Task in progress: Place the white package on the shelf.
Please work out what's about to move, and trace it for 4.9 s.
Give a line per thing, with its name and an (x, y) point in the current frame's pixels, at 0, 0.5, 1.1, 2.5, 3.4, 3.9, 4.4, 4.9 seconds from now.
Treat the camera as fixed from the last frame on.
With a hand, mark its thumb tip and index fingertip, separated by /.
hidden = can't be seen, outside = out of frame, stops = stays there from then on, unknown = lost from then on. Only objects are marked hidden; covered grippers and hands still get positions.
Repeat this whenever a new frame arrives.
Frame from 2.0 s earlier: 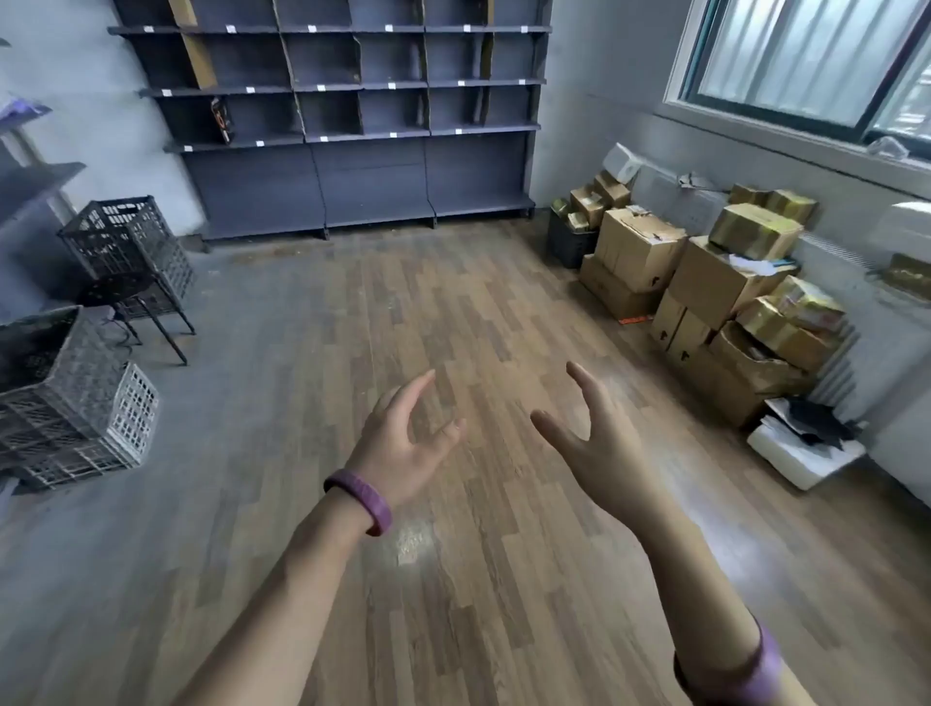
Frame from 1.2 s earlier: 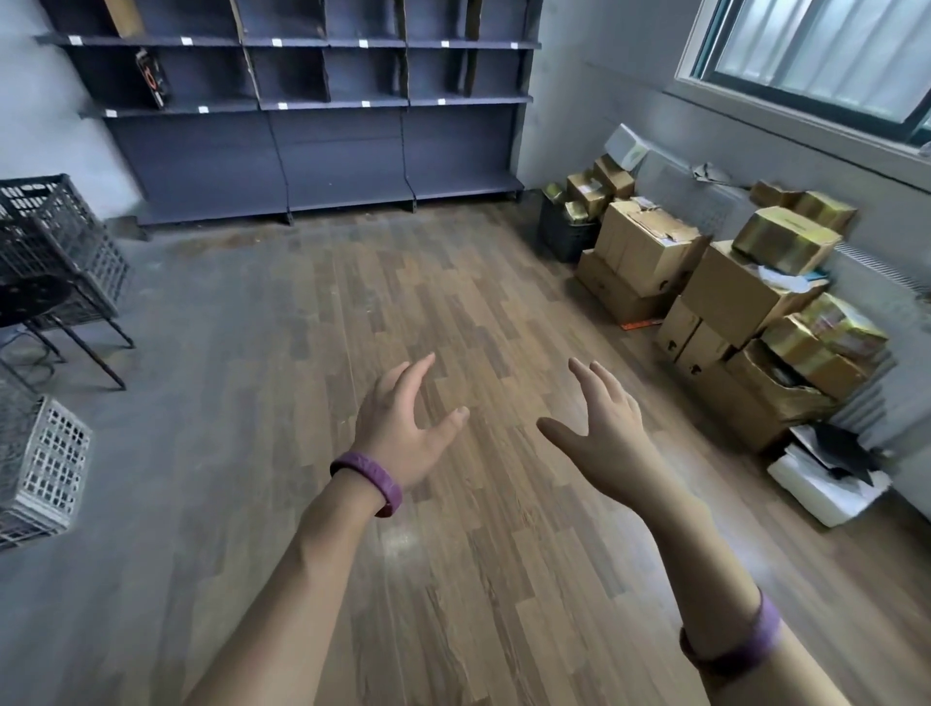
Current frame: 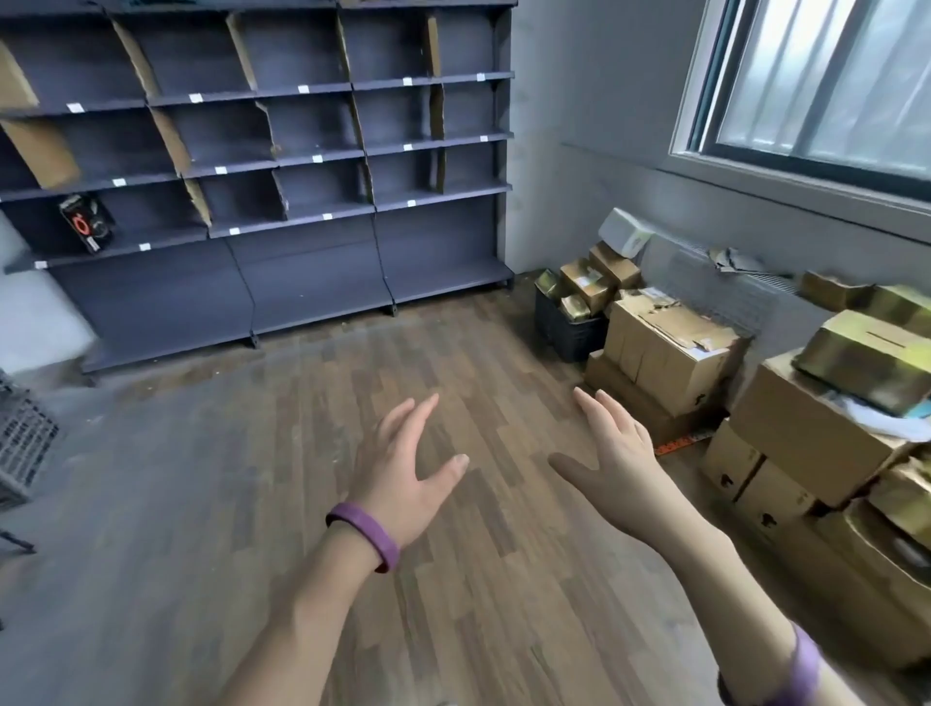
white foam package: (626, 233) (626, 233) (626, 233) (626, 233) (625, 230) (624, 261) (626, 256) (616, 190)
left hand: (462, 448)/(436, 387) (452, 296)/(443, 271) (495, 234)/(489, 215) (547, 168)/(548, 163) (617, 174)/(621, 171) (622, 209)/(627, 208) (616, 206)/(621, 203) (600, 152)/(601, 147)
right hand: (549, 450)/(574, 384) (514, 310)/(531, 268) (539, 243)/(553, 220) (564, 178)/(575, 167) (633, 190)/(646, 189) (627, 220)/(641, 221) (625, 216)/(644, 213) (623, 162)/(636, 151)

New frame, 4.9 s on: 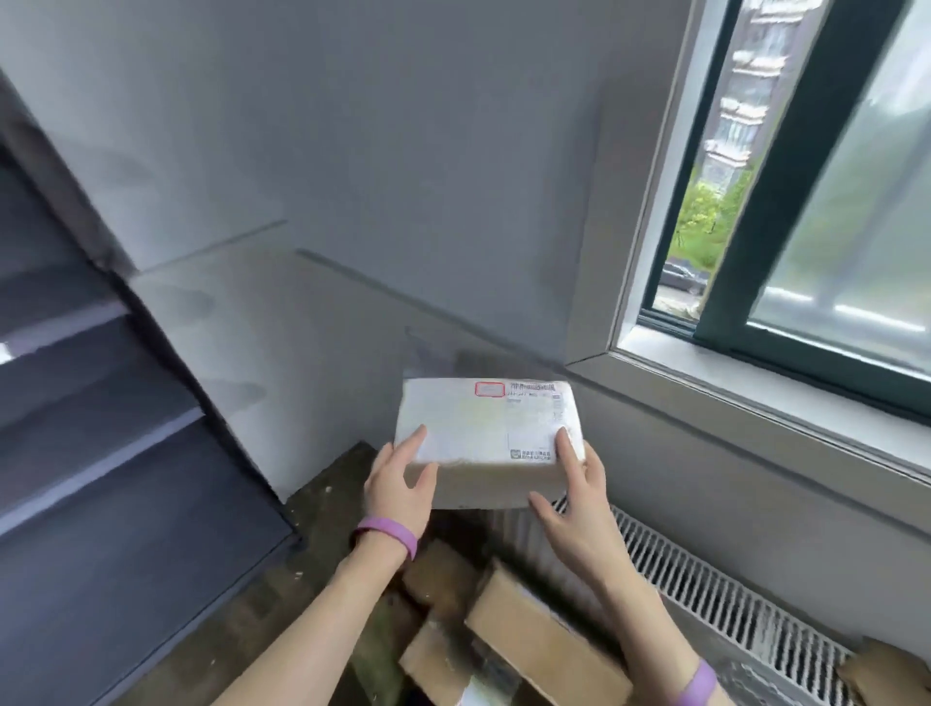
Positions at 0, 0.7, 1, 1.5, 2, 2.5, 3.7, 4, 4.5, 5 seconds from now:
white foam package: (489, 440) outside outside outside outside outside outside outside outside outside
left hand: (431, 459)/(425, 424) outside outside outside outside outside outside outside outside outside
right hand: (533, 492)/(560, 430) outside outside outside outside outside outside outside outside outside

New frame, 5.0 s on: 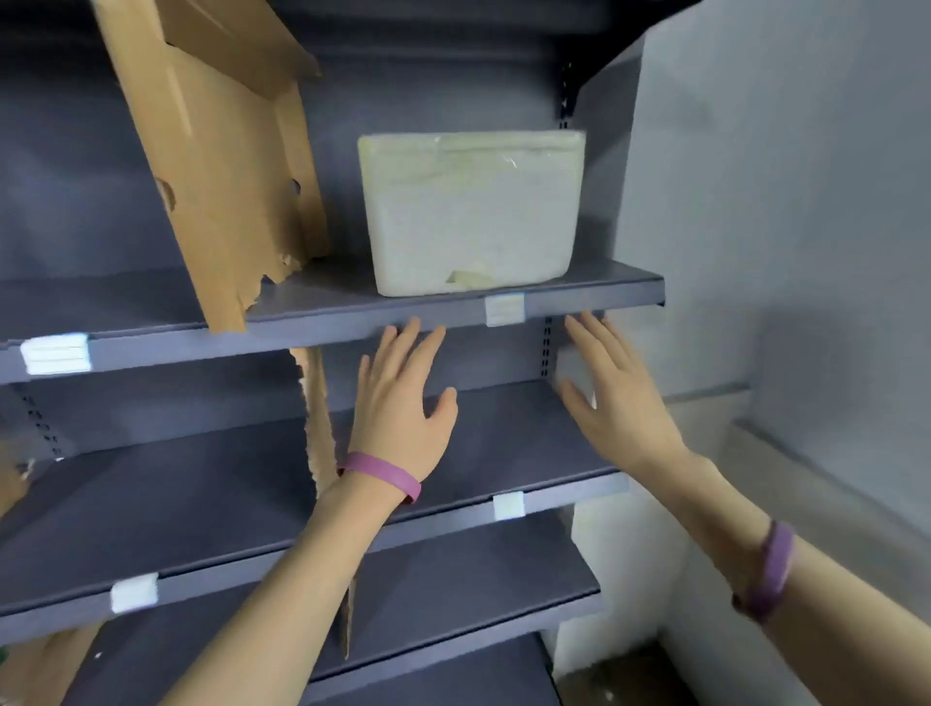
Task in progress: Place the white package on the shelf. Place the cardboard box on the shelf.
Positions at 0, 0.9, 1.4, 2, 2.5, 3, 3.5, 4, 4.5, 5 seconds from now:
wide flat cardboard box with label: hidden outside outside outside outside outside (596, 646) (467, 657) outside outside
left hand: (447, 383)/(441, 322) outside unknown
right hand: (565, 380)/(572, 318) outside unknown

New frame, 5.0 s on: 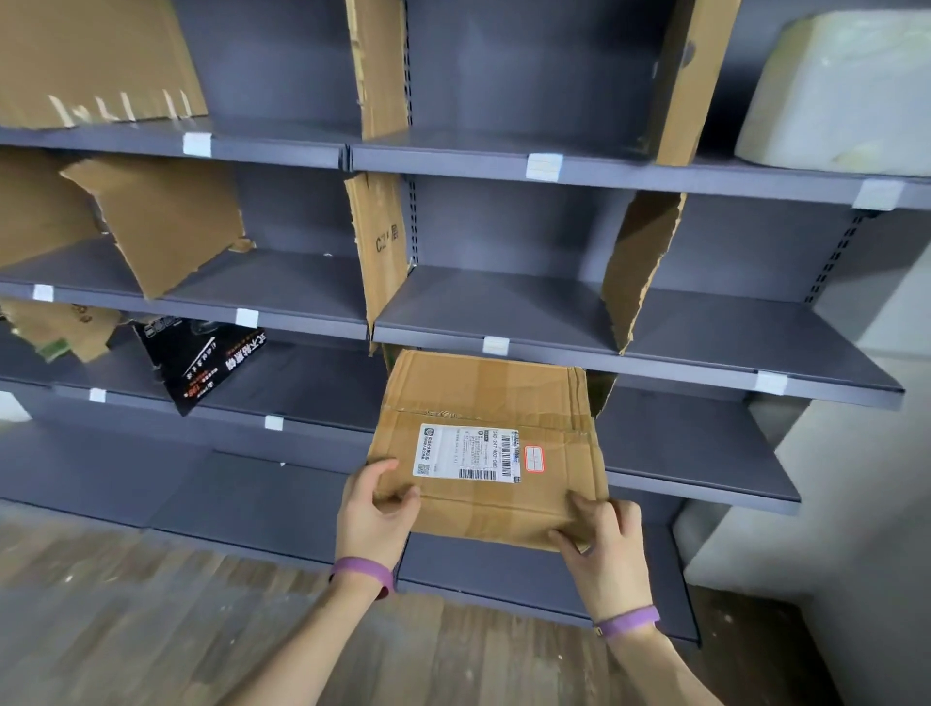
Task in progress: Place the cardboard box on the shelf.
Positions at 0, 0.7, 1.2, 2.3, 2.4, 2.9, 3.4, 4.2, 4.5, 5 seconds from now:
wide flat cardboard box with label: (489, 447) (489, 308) (501, 275) (501, 268) (500, 268) (508, 279) stops
left hand: (414, 489)/(403, 462) (421, 328)/(412, 307) (450, 288)/(439, 269) (445, 317)/(456, 279) (443, 317)/(454, 279) (531, 395)/(544, 363) (858, 668)/(896, 622) outside outside outside
right hand: (551, 539)/(571, 500) (550, 383)/(572, 346) (554, 322)/(568, 293) (557, 337)/(545, 298) (556, 336)/(545, 297) (603, 438)/(608, 389) outside outside outside outside

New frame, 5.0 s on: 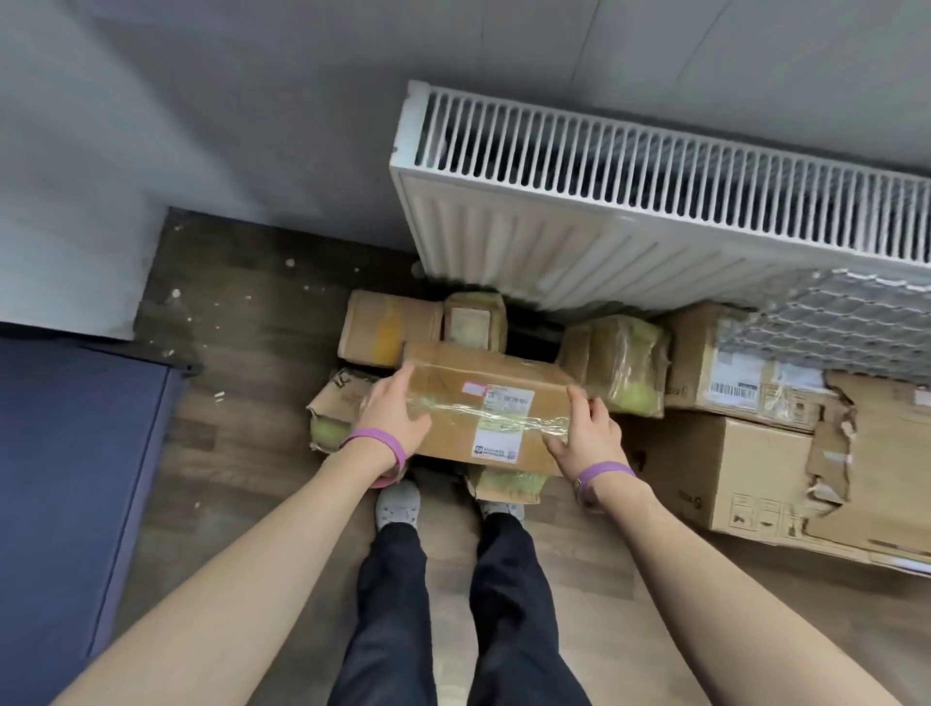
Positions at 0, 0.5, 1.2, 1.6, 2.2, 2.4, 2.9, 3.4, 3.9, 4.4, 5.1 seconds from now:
small taped cardboard box with label: (486, 409) (490, 407) (285, 347) hidden hidden hidden hidden hidden hidden hidden hidden
left hand: (425, 411)/(411, 359) (437, 416)/(406, 352) (166, 478)/outside unknown
right hand: (548, 434)/(571, 387) (548, 452)/(581, 385) (395, 387)/(371, 241) unknown

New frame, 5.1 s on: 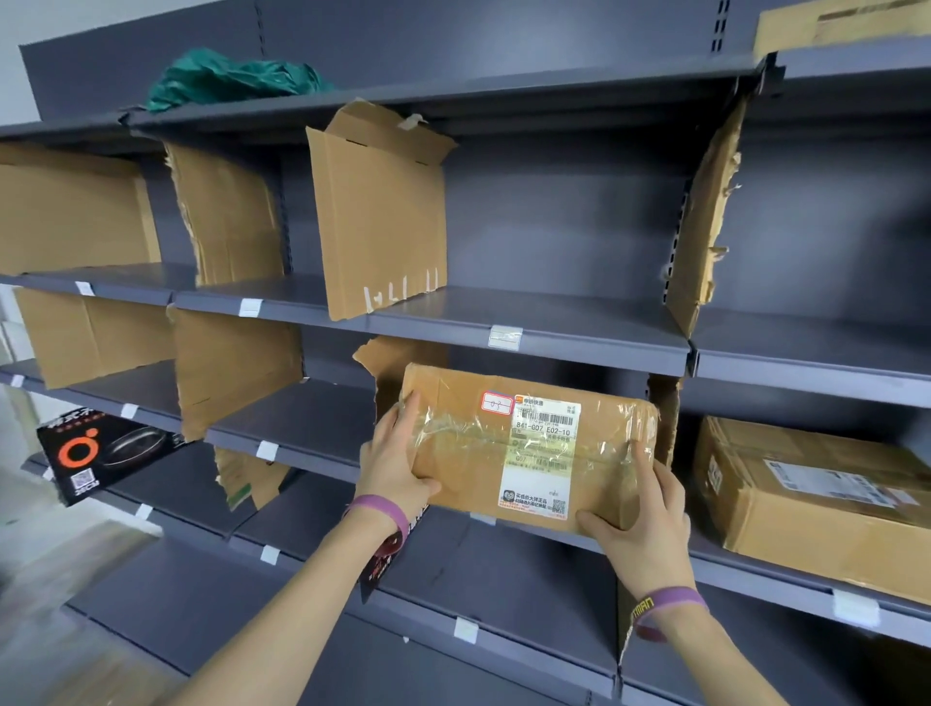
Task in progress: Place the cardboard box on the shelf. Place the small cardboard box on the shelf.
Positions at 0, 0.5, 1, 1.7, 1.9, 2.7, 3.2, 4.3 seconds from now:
small taped cardboard box with label: (527, 450) (432, 392) (432, 237) (517, 255) (521, 265) (503, 261) (501, 266) hidden
left hand: (433, 480)/(413, 390) (389, 428)/(368, 340) (404, 286)/(387, 206) (473, 251)/(457, 208) (472, 287)/(448, 221) (455, 313)/(455, 289) (548, 408)/(551, 363) unknown
right hand: (582, 512)/(635, 439) (504, 482)/(599, 386) (521, 298)/(619, 220) (595, 268)/(625, 206) (589, 313)/(613, 241) (568, 333)/(592, 305) (611, 458)/(650, 410) unknown

